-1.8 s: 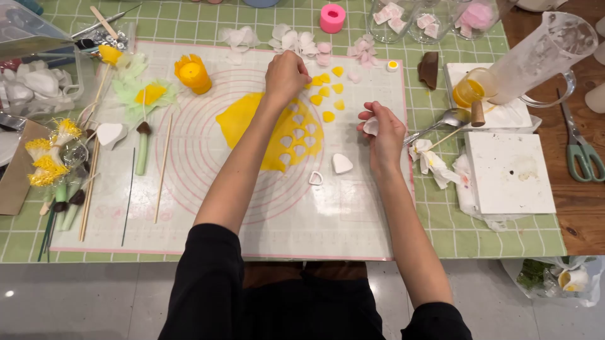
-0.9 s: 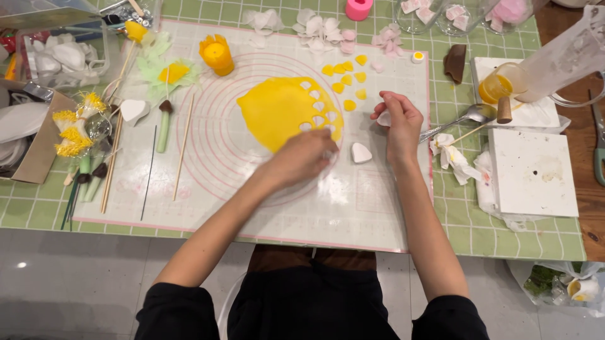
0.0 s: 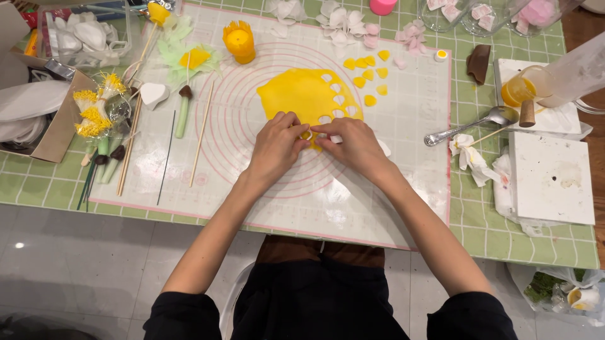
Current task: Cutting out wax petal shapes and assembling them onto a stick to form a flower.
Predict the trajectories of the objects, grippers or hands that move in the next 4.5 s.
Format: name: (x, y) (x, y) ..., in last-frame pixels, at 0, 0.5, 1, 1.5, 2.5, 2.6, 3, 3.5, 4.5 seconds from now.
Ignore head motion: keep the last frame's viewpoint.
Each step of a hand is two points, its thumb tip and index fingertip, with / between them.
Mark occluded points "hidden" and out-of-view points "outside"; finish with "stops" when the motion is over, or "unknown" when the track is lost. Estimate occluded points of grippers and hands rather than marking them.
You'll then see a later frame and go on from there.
right hand: (319, 142)/(313, 130) (313, 142)/(312, 133) (311, 144)/(314, 138) (310, 144)/(314, 139) (315, 153)/(313, 134) stops

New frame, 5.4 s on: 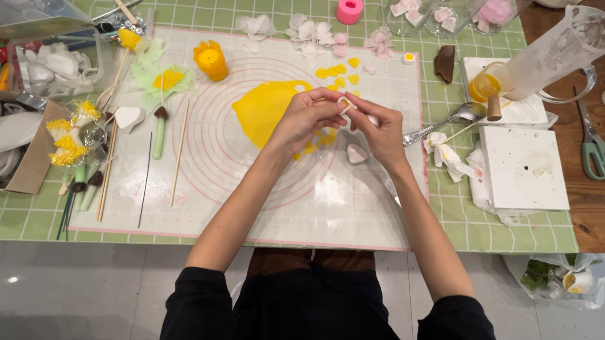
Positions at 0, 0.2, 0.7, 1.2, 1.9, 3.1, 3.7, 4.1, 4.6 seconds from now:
white petal-shaped outline cutter: (345, 105) (354, 114) (348, 118) (345, 164) (343, 168) stops
white petal mold half: (372, 120) (379, 125) (384, 125) (381, 128) (368, 127) (352, 122) (386, 107) (372, 114) (363, 114)
white petal mold half: (356, 154) (356, 154) (356, 154) (356, 154) (356, 154) (356, 154) (356, 154) (360, 114) (357, 115)
yellow wax petal: (344, 105) (352, 115) (355, 116) (372, 106) (355, 109) (353, 120) (386, 107) hidden hidden
left hand: (339, 104)/(343, 99) (348, 113)/(347, 109) (347, 119)/(347, 114) (338, 155)/(348, 156) (350, 110)/(349, 106) (348, 117)/(348, 114) (356, 145)/(356, 130) (367, 131)/(364, 100) (360, 128)/(364, 97)
right hand: (350, 112)/(347, 95) (358, 120)/(353, 104) (364, 119)/(361, 118) (382, 107)/(374, 109) (377, 108)/(361, 101) (362, 114)/(344, 107) (399, 104)/(381, 98) (386, 109)/(366, 105) (373, 111)/(357, 111)

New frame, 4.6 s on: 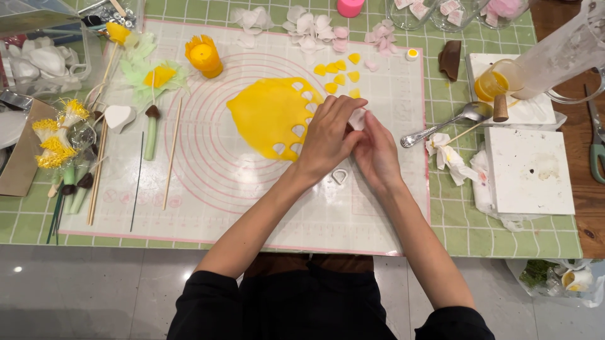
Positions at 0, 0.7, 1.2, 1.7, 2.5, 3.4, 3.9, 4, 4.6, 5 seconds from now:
white petal mold half: (362, 119) (364, 125) (359, 129) (359, 129) (363, 118) (379, 121) (375, 124) (373, 125) (384, 128) (373, 138)
white petal mold half: (356, 119) (363, 121) (359, 125) (359, 125) (359, 116) (359, 172) stops
yellow wax petal: hidden hidden hidden hidden hidden (375, 118) (369, 122) (367, 123) (344, 102) (358, 110)
left hand: (359, 135)/(364, 102) (360, 123)/(360, 114) (352, 124)/(357, 119) (352, 123)/(358, 120) (354, 106)/(352, 102) (369, 125)/(371, 108) (371, 133)/(369, 116) (368, 134)/(365, 118) (340, 106)/(340, 103) (357, 122)/(355, 115)
right hand: (373, 115)/(356, 114) (367, 123)/(360, 113) (358, 127)/(357, 118) (358, 127)/(357, 118) (376, 113)/(359, 100) (388, 118)/(378, 114) (382, 122)/(380, 119) (379, 123)/(377, 120) (395, 116)/(380, 114) (366, 121)/(358, 109)

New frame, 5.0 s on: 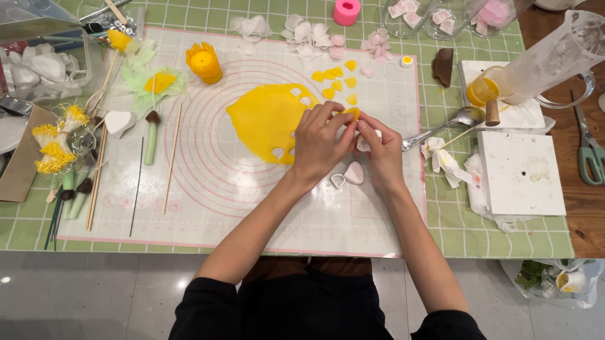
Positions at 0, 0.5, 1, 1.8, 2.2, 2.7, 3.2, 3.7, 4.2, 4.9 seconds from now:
white petal mold half: (368, 141) (372, 138) (373, 141) (377, 141) (377, 142) (377, 142) (380, 140) stops
yellow wax petal: (353, 113) (346, 129) (347, 125) (351, 121) (349, 122) (350, 121) (355, 119) (300, 58) (306, 64) (327, 39)
left hand: (352, 124)/(351, 118) (346, 121)/(344, 118) (346, 120)/(344, 116) (350, 121)/(347, 125) (348, 120)/(344, 126) (348, 121)/(343, 124) (349, 122)/(344, 123) (297, 58)/(291, 62) (301, 59)/(297, 56) (321, 39)/(317, 38)
right hand: (361, 125)/(353, 113) (351, 131)/(354, 117) (352, 131)/(351, 124) (356, 129)/(354, 125) (355, 130)/(353, 123) (354, 131)/(352, 127) (360, 129)/(355, 126) (381, 119)/(371, 117) stops

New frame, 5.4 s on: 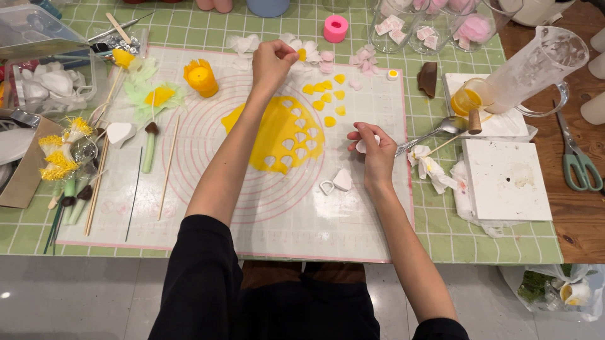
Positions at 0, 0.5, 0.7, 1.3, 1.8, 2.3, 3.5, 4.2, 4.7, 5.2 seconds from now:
white petal mold half: (365, 144) (365, 144) (364, 146) (365, 145) (363, 147) (359, 148) (374, 155) (372, 154) (375, 145) (365, 146)
yellow wax petal: (302, 55) (317, 74) (316, 77) (325, 81) (342, 135) (343, 131) (359, 129) (358, 129) (369, 121) (361, 121)
green stem stick with brown tip: (149, 147) (149, 147) (149, 147) (149, 147) (149, 147) (151, 145) (346, 131) (346, 131) (282, 115) (226, 132)
left hand: (295, 55)/(292, 54) (312, 74)/(309, 72) (310, 76)/(308, 75) (321, 82)/(320, 79) (336, 132)/(332, 130) (157, 145)/(143, 147) (344, 140)/(343, 132) (344, 139)/(342, 130) (287, 128)/(287, 113) (170, 140)/(152, 137)
right hand: (361, 125)/(354, 125) (362, 125)/(354, 125) (361, 126)/(353, 126) (362, 126)/(358, 119) (346, 135)/(343, 130) (347, 133)/(344, 128) (363, 136)/(365, 128) (361, 136)/(364, 129) (373, 126)/(373, 119) (365, 125)/(363, 122)

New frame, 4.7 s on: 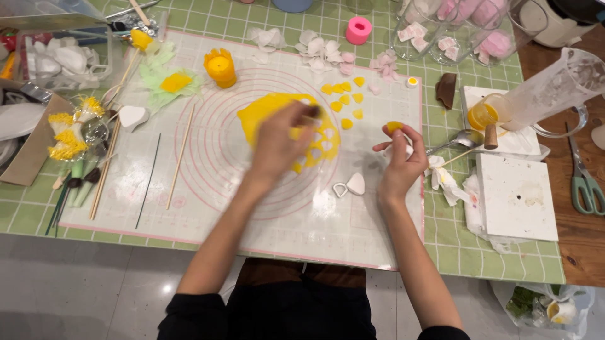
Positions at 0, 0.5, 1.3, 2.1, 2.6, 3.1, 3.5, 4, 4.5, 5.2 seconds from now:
white petal-shaped outline cutter: (340, 190) (340, 190) (340, 190) (327, 180) (271, 148) (274, 150) stops
white petal mold half: (397, 151) (385, 151) (388, 146) (387, 147) (330, 157) (300, 148) (296, 145) (294, 146) (298, 151) (302, 154)
yellow wax petal: (394, 127) (384, 126) (380, 102) (364, 97) stops
green stem stick with brown tip: (311, 113) (249, 125) (169, 140) stops
left hand: (311, 126)/(314, 111) (186, 127)/(168, 122) (377, 98)/(370, 97) (331, 189)/(329, 174) (275, 158)/(272, 145) (272, 151)/(271, 141) (273, 152)/(271, 142) (271, 153)/(269, 145) (275, 152)/(273, 147) (275, 157)/(274, 147)
right hand: (398, 132)/(397, 124) (387, 130)/(385, 126) (397, 125)/(388, 121) (386, 127)/(381, 125) (311, 158)/(308, 150) (284, 153)/(281, 144) (280, 154)/(283, 147) (279, 156)/(281, 148) (281, 160)/(280, 150) (282, 164)/(283, 148)

